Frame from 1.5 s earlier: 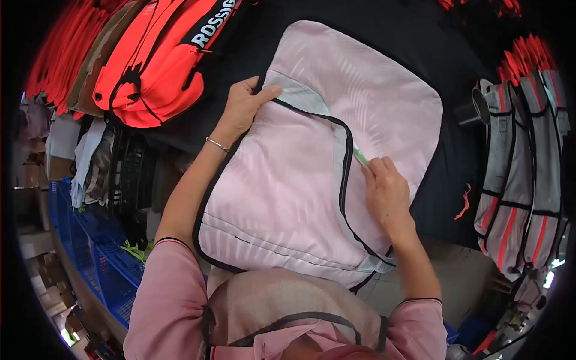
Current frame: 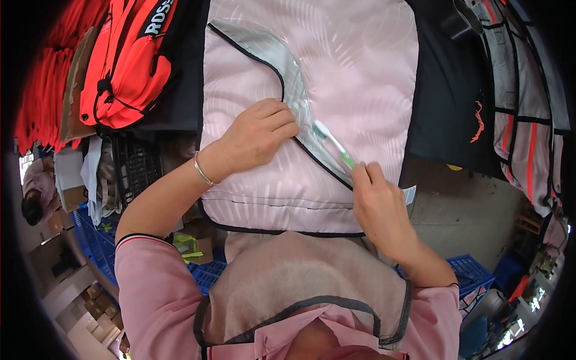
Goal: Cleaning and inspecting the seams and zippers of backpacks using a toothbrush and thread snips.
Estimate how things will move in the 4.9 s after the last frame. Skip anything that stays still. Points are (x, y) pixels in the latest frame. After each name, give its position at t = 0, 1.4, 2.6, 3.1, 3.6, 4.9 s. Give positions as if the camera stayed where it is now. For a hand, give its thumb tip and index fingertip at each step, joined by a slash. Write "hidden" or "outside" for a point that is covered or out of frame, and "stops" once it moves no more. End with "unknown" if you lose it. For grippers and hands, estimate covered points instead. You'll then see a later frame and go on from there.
orange backpack with pale pink lining: (306, 117) (304, 142) (280, 101) (262, 89) (288, 60) (294, 91)
green and white toothbrush: (337, 147) (383, 177) (461, 83) (471, 74) (497, 92) (242, 68)
left hand: (283, 138)/(294, 133) (293, 171)/(307, 168) (188, 195)/(193, 178) (139, 176)/(117, 159) (329, 186)/(371, 168) (201, 75)/(192, 56)
right hand: (362, 190)/(359, 177) (416, 196)/(409, 183) (449, 103)/(448, 102) (460, 90)/(458, 91) (481, 105)/(478, 103) (276, 86)/(260, 69)

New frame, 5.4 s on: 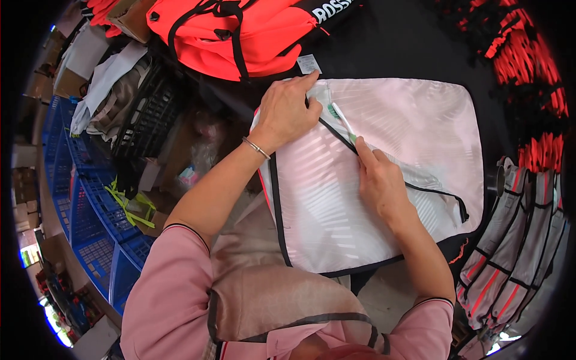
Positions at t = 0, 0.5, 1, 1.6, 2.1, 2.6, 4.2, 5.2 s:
green and white toothbrush: (345, 123) (376, 164) (372, 175) (354, 161) (365, 160) (512, 195) (437, 171) (431, 208)
left hand: (312, 101)/(314, 74) (305, 103)/(327, 87) (292, 151)/(308, 156) (288, 150)/(304, 155) (283, 143)/(299, 145) (274, 138)/(281, 138) (374, 238)/(393, 202) (392, 243)/(408, 203)
right hand: (365, 162)/(359, 135) (406, 194)/(392, 171) (406, 202)/(389, 179) (400, 184)/(380, 163) (402, 180)/(386, 164) (514, 211)/(516, 206) (461, 196)/(460, 183) (450, 228)/(449, 218)

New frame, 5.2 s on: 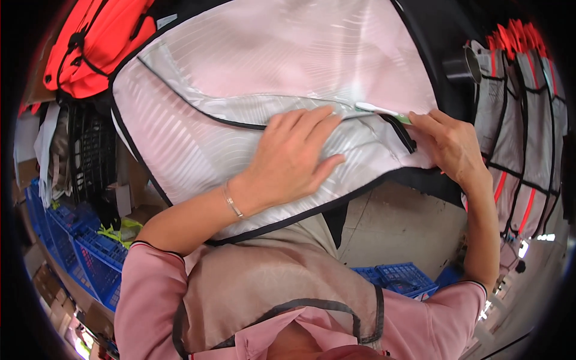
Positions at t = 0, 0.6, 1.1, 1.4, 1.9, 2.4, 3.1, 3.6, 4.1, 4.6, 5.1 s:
orange backpack with pale pink lining: (279, 103) (293, 99) (306, 113) (306, 117) (300, 120) (301, 121) (274, 115) (266, 118) (321, 83) (310, 13) outside
green and white toothbrush: (385, 112) (373, 118) (395, 165) (389, 170) (387, 207) (381, 193) (346, 113) (252, 111) (498, 77) (455, 111) (455, 111)
left hand: (344, 171)/(344, 116) (345, 185)/(367, 160) (351, 179)/(371, 176) (347, 175)/(360, 177) (346, 174)/(353, 178) (343, 173)/(352, 175) (349, 194)/(350, 194) (363, 200)/(375, 192) (334, 156)/(350, 151) outside (268, 22)/(279, 13)
right hand: (420, 131)/(414, 119) (413, 153)/(404, 136) (417, 207)/(417, 187) (404, 214)/(407, 193) (389, 247)/(397, 228) (383, 243)/(391, 223) (385, 131)/(375, 119) (303, 133)/(286, 112) (482, 118)/(489, 106) (453, 114)/(461, 111) (328, 106)/(332, 97)

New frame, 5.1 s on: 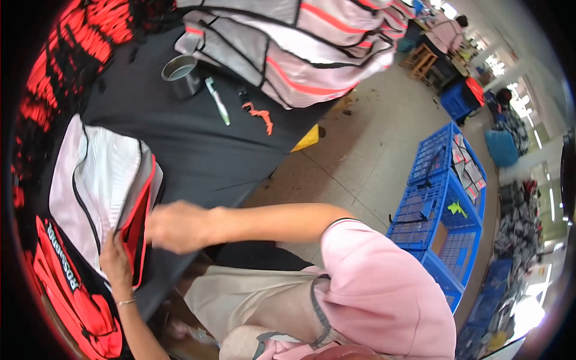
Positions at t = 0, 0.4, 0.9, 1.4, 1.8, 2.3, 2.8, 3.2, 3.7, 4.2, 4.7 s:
orange backpack with pale pink lining: (104, 193) (121, 212) (117, 221) (117, 221) (117, 221) (122, 218) (118, 219) (111, 235) (120, 249) (121, 253) (123, 252)
thread snips with orange cord: (251, 107) (251, 107) (251, 107) (251, 107) (251, 107) (252, 100) (252, 94) (233, 117) (166, 233) (168, 238) (170, 238)
left hand: (118, 237)/(115, 226) (156, 238)/(145, 225) (216, 254)/(211, 258) (193, 230)/(202, 224) (180, 226)/(181, 219) (170, 216)/(179, 211) (170, 234)/(176, 230) (179, 244)/(189, 240) (177, 244)/(180, 236) stops
right hand: (160, 242)/(158, 236) (222, 285)/(221, 280) (241, 289)/(239, 287) (225, 244)/(220, 244) (207, 137)/(205, 135) (235, 109)/(231, 101) (252, 100)/(260, 96) (237, 127)/(230, 116) (174, 229)/(160, 223) (177, 229)/(161, 229) (176, 230)/(165, 228)

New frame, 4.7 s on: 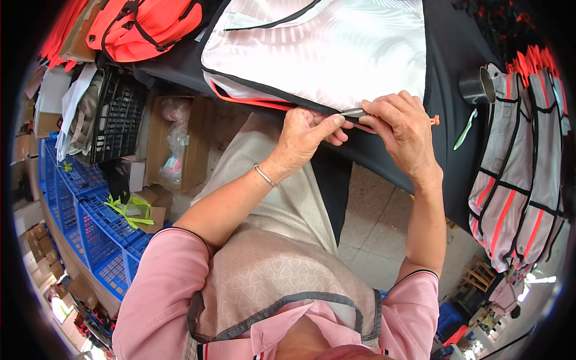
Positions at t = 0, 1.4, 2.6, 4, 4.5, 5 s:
orange backpack with pale pink lining: (320, 47) (344, 17) (386, 62) (386, 115) (366, 102) (355, 83)
thread snips with orange cord: (356, 113) (464, 172) stops
orange Rossignol backpack: (144, 25) (144, 25) (144, 25) outside outside outside
left hand: (341, 117)/(346, 118) (338, 25)/(334, 24) unknown
right hand: (365, 119)/(366, 105) (430, 127)/(437, 125) outside (161, 28)/(163, 18) (162, 14)/(164, 5) (177, 49)/(180, 39)

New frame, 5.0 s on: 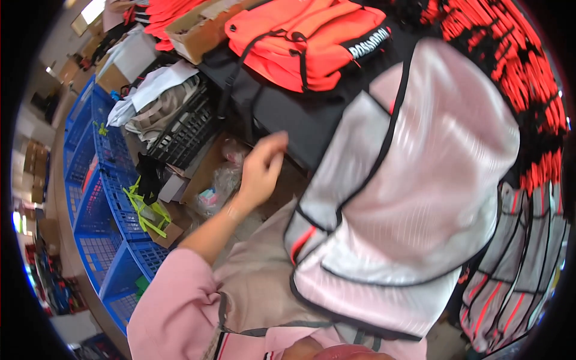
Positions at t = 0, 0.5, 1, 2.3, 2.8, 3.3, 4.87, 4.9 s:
orange backpack with pale pink lining: (409, 198) (314, 174) (278, 215) (226, 243) (234, 256) (257, 266) (330, 224) (330, 225)
left hand: (277, 159)/(280, 139) (265, 211)/(267, 193) (218, 248)/(216, 240) (187, 137)/(195, 126) (273, 210)/(278, 191) (215, 158)/(213, 163) (405, 156)/(357, 160) (410, 163)/(361, 157)
right hand: (290, 114)/(291, 103) (274, 146)/(277, 133) (264, 190)/(267, 180) (288, 323)/(287, 321) (279, 316)/(280, 311) (330, 324)/(323, 316) (387, 230)/(400, 213) (386, 231)/(395, 218)

